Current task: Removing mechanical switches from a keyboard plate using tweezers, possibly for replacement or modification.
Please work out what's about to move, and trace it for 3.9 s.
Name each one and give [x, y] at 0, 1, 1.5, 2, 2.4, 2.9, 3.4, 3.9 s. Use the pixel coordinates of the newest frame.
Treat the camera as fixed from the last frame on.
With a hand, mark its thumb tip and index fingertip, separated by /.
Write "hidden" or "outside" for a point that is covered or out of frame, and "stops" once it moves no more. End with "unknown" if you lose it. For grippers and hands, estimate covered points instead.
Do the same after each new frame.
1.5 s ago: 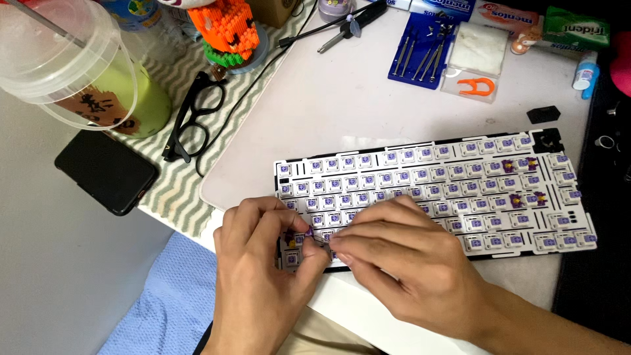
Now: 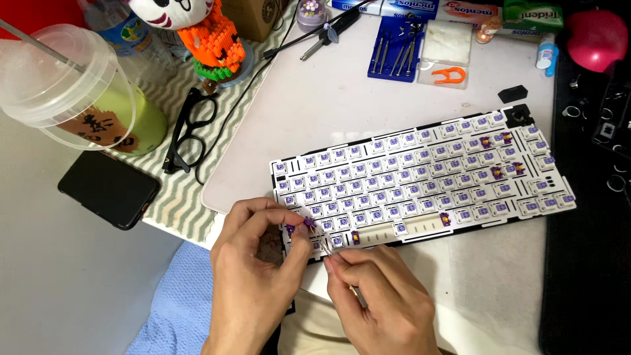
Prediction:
left hand: [302, 230]/[303, 223] [304, 232]/[307, 225] [308, 232]/[307, 227] [304, 231]/[307, 216] [302, 229]/[292, 204] [300, 231]/[280, 187] [303, 234]/[283, 189] [303, 237]/[285, 189]

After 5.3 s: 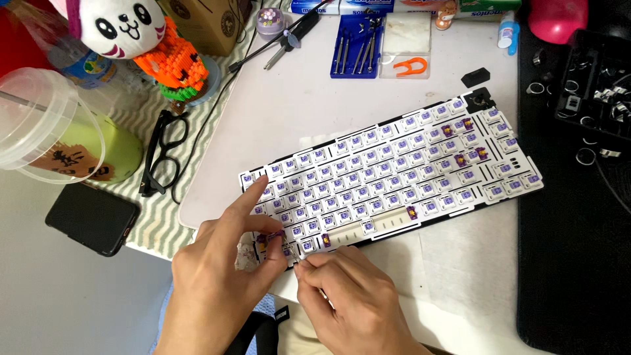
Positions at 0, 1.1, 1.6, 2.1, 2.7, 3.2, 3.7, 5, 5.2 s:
gold metal tweezers: [299, 262] [298, 259] [305, 265] [365, 242] [319, 206] [305, 224] [299, 210] [298, 216] [297, 216]
left hand: [274, 244]/[262, 183] [273, 244]/[260, 190] [272, 242]/[259, 188] [287, 236]/[270, 203] [294, 241]/[254, 179] [290, 243]/[247, 176] [293, 245]/[249, 176] [294, 241]/[249, 177] [289, 245]/[249, 178]
right hand: [302, 268]/[311, 284] [301, 265]/[311, 284] [307, 271]/[314, 286] [352, 255]/[346, 231] [322, 220]/[311, 200] [308, 221]/[298, 225] [306, 217]/[298, 212] [303, 213]/[310, 215] [303, 212]/[309, 215]

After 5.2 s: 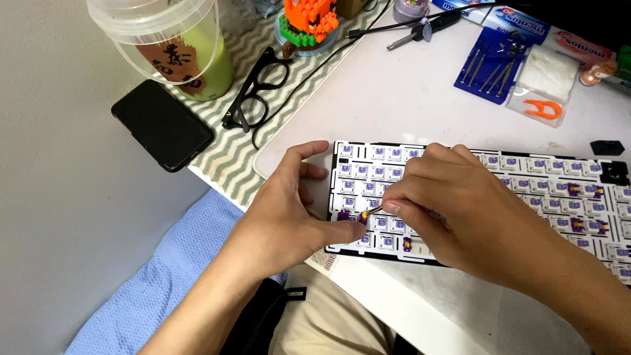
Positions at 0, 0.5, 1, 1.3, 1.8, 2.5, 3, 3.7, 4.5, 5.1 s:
gold metal tweezers: [378, 208] [373, 211] [374, 212] [375, 211] [385, 206] [394, 221] [369, 251] [355, 244] [360, 239] [416, 214]
purple stabilizer housing: [343, 216] [343, 216] [343, 216] [343, 216] [343, 212] [326, 200] [318, 205] [307, 201] [314, 204] [344, 244]
yellow stabilizer stem: hidden hidden hidden [342, 223] [342, 223] [342, 223] [344, 227] [347, 222] [349, 217] [381, 220]
left hand: [360, 233]/[334, 150] [356, 228]/[341, 150] [360, 228]/[335, 146] [339, 240]/[335, 174] [346, 222]/[347, 205] [325, 205]/[329, 196] [310, 206]/[321, 197] [300, 214]/[307, 192] [308, 214]/[315, 195] [344, 248]/[360, 238]
right hand: [388, 207]/[389, 211] [384, 211]/[384, 209] [385, 211]/[384, 211] [387, 211]/[391, 213] [397, 212]/[396, 206] [404, 230]/[403, 218] [373, 234]/[349, 227] [361, 229]/[369, 236] [352, 225]/[356, 224] [394, 223]/[376, 218]

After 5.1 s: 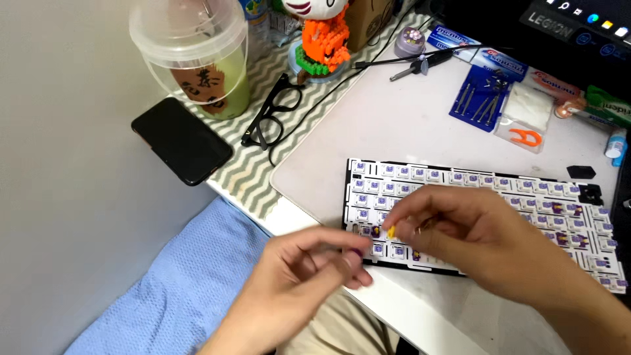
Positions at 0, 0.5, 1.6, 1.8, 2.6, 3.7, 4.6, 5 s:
gold metal tweezers: [422, 227] [426, 282] outside outside hidden hidden hidden hidden
purple stabilizer housing: [355, 254] [369, 256] [386, 294] [392, 301] [386, 292] [388, 298] [404, 305] [402, 302]
yellow stabilizer stem: [391, 232] [380, 255] [410, 313] [412, 321] [391, 297] [393, 302] [406, 307] [403, 303]
left hand: [357, 258]/[370, 248] [371, 265]/[380, 254] [387, 321]/[370, 290] [396, 334]/[378, 300] [373, 303]/[378, 274] [380, 314]/[376, 272] [414, 328]/[392, 284] [411, 326]/[393, 294]
right hand: [402, 235]/[384, 231] [389, 260]/[379, 254] [421, 316]/[409, 298] [421, 324]/[407, 300] [416, 309]/[403, 282] [387, 321]/[401, 314] [412, 320]/[395, 291] [409, 322]/[395, 298]

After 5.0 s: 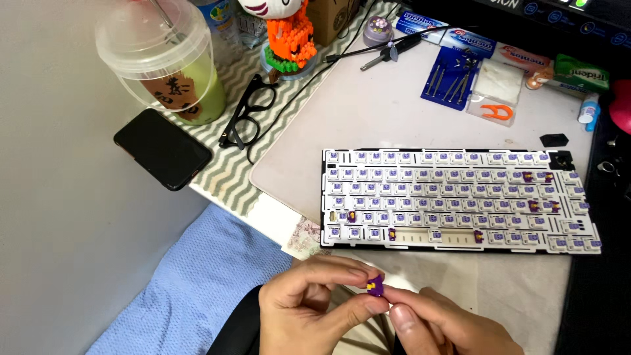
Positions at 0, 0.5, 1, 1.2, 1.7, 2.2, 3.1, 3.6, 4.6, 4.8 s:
gold metal tweezers: hidden hidden [457, 322] [485, 304] [440, 311] [390, 287] [394, 300] [378, 292] hidden hidden
purple stabilizer housing: [376, 286] [364, 280] [368, 285] [368, 280] [373, 283] [368, 269] [368, 274] [354, 274] [303, 225] [303, 222]
yellow stabilizer stem: [372, 286] [361, 280] [366, 285] [367, 280] [373, 283] [368, 277] [362, 268] [349, 269] [301, 224] [301, 221]
left hand: [385, 309]/[365, 279] [353, 288]/[363, 268] [367, 293]/[365, 278] [367, 289]/[361, 273] [373, 296]/[362, 278] [367, 282]/[366, 258] [351, 272]/[366, 265] [341, 264]/[352, 276] [288, 221]/[297, 223] [287, 218]/[297, 219]
right hand: [401, 310]/[387, 287] [459, 333]/[423, 277] [441, 340]/[438, 313] [475, 305]/[461, 296] [418, 308]/[413, 302] [398, 308]/[395, 293] [399, 328]/[404, 304] [386, 331]/[384, 300] [344, 208]/[336, 221] [347, 206]/[337, 229]

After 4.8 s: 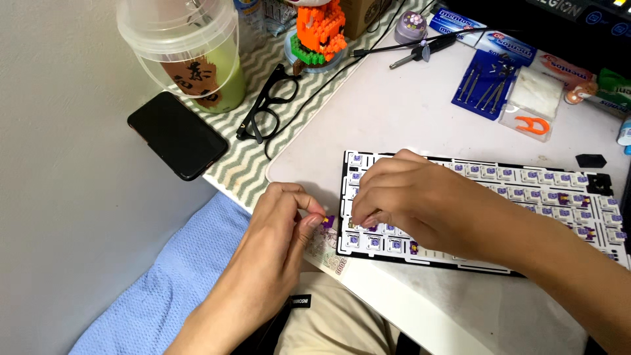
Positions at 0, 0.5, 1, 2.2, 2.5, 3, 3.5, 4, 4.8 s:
gold metal tweezers: hidden [365, 205] [359, 214] [367, 214] [390, 200] [368, 212] [393, 208] [390, 228] [373, 225]
purple stabilizer housing: [327, 222] [344, 225] [343, 227] [340, 226] [341, 227] [342, 224] [341, 226] [343, 224] [346, 221]
yellow stabilizer stem: [325, 220] [341, 224] [341, 227] hidden hidden hidden hidden hidden hidden
left hand: [312, 216]/[321, 218] [332, 220]/[337, 222] [335, 218]/[335, 224] [312, 214]/[330, 220] [314, 216]/[330, 219] [311, 221]/[333, 226] [319, 218]/[332, 221] [313, 220]/[334, 222] [340, 215]/[344, 219]
right hand: [375, 208]/[361, 230] [365, 204]/[359, 210] [364, 213]/[356, 215] [371, 212]/[362, 211] [378, 207]/[370, 202] [372, 208]/[361, 207] [384, 212]/[377, 204] [375, 232]/[371, 224] [375, 229]/[371, 222]

